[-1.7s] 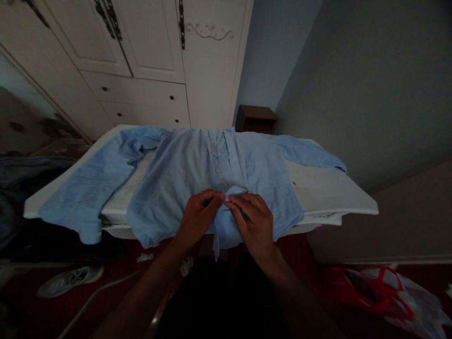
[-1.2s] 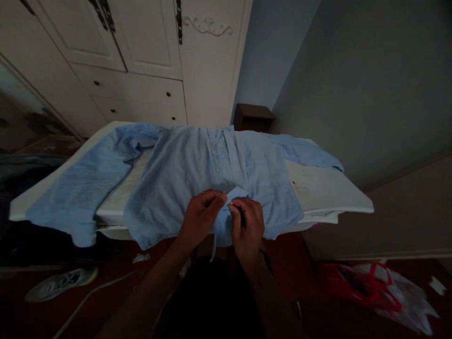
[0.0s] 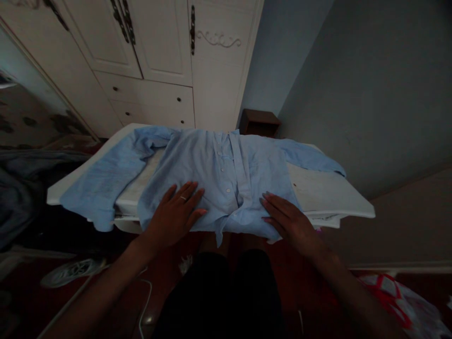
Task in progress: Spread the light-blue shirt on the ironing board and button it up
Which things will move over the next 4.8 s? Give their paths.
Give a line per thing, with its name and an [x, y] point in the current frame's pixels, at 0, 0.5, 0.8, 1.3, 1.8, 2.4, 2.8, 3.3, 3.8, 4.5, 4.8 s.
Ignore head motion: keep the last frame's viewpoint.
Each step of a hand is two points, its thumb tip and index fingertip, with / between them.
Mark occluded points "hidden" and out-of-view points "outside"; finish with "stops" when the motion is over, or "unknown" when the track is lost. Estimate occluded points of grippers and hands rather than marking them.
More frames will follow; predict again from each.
light-blue button-up shirt: [225, 177] [228, 183] [228, 183] [230, 188] [229, 186] [228, 184] [228, 185] [226, 185] [226, 181] [226, 175] [225, 171]
left hand: [204, 213]/[204, 192] [198, 199]/[197, 184] [196, 193]/[196, 182] [197, 192]/[196, 182] [201, 195]/[198, 183] [211, 228]/[208, 234] [207, 260]/[202, 254] [211, 273]/[209, 265] [213, 264]/[216, 273] [225, 191]/[228, 190] [226, 194]/[230, 194]
right hand: [268, 220]/[261, 205] [231, 224]/[228, 225] [231, 226]/[232, 231] [262, 267]/[265, 272] [266, 273]/[266, 269] [266, 256]/[258, 246] [254, 271]/[252, 266] [268, 294]/[254, 288] [248, 188]/[233, 179] [235, 198]/[229, 193] [239, 195]/[236, 194]

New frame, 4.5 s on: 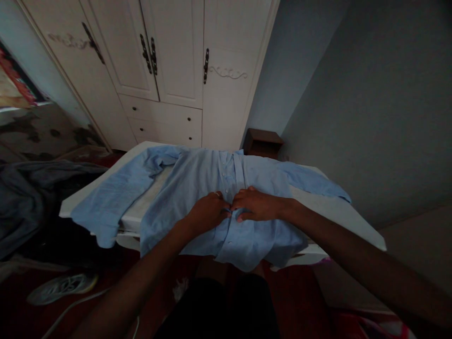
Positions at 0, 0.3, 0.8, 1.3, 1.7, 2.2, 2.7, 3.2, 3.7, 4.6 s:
right hand: [237, 220]/[231, 215] [241, 217]/[238, 216] [244, 216]/[241, 215] [239, 210]/[234, 209] [239, 212]/[234, 212] [240, 210]/[234, 211] [239, 211]/[235, 210] [235, 209]/[232, 210] [233, 210]/[231, 210] [245, 213]/[242, 213]

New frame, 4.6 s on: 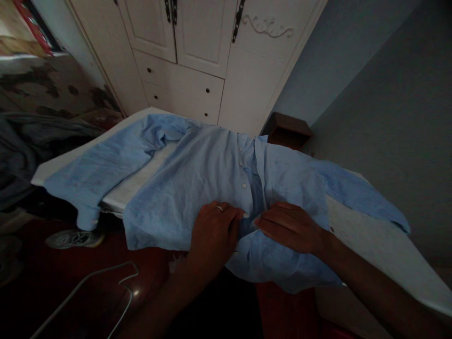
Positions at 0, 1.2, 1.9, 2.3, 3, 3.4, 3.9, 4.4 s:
left hand: [239, 215]/[243, 218] [240, 219]/[248, 213] [243, 217]/[244, 219] [249, 233]/[247, 224] [242, 218]/[247, 220] [245, 213]/[245, 221] [247, 209]/[240, 222] [247, 209]/[238, 223]
right hand: [264, 227]/[258, 227] [258, 224]/[255, 226] [254, 222]/[252, 218] [252, 223]/[248, 218] [248, 223]/[247, 215] [252, 214]/[246, 213] [251, 208]/[247, 209] [251, 208]/[245, 208]

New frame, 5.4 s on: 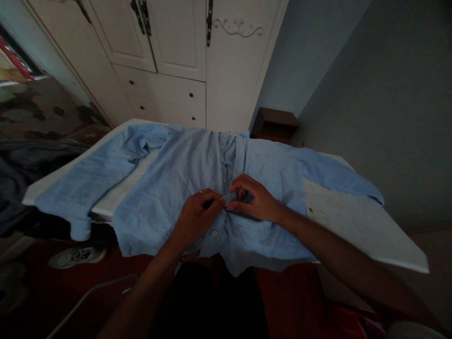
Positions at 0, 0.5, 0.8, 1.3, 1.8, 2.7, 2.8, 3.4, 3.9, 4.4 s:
left hand: [223, 199]/[225, 209] [223, 196]/[223, 207] [222, 197]/[223, 208] [218, 208]/[221, 203] [206, 234]/[208, 197] [149, 182]/[152, 186] [148, 182]/[150, 185] [180, 206]/[178, 196] [188, 203]/[187, 206] [195, 230]/[198, 220]
right hand: [227, 211]/[231, 195] [227, 208]/[234, 193] [231, 206]/[227, 203] [234, 216]/[232, 188] [265, 232]/[255, 203] [316, 219]/[318, 224] [325, 220]/[327, 225] [294, 246]/[306, 237] [302, 246]/[300, 249] [293, 254]/[285, 243]

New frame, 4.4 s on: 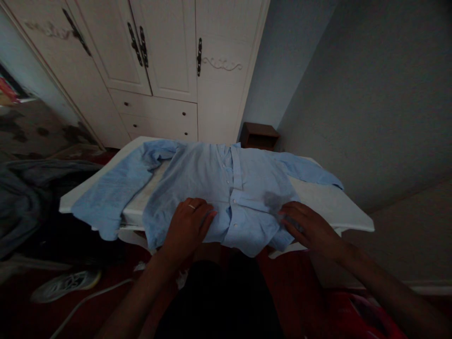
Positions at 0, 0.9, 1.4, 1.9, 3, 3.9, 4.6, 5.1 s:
left hand: [214, 213]/[214, 208] [218, 242]/[216, 245] [215, 242]/[212, 246] unknown
right hand: [284, 222]/[278, 217] [236, 178]/[232, 181] [237, 167]/[235, 170] [237, 174]/[230, 169] [260, 226]/[255, 230] [237, 181]/[228, 181] [238, 183]/[235, 184] [235, 179]/[236, 182]

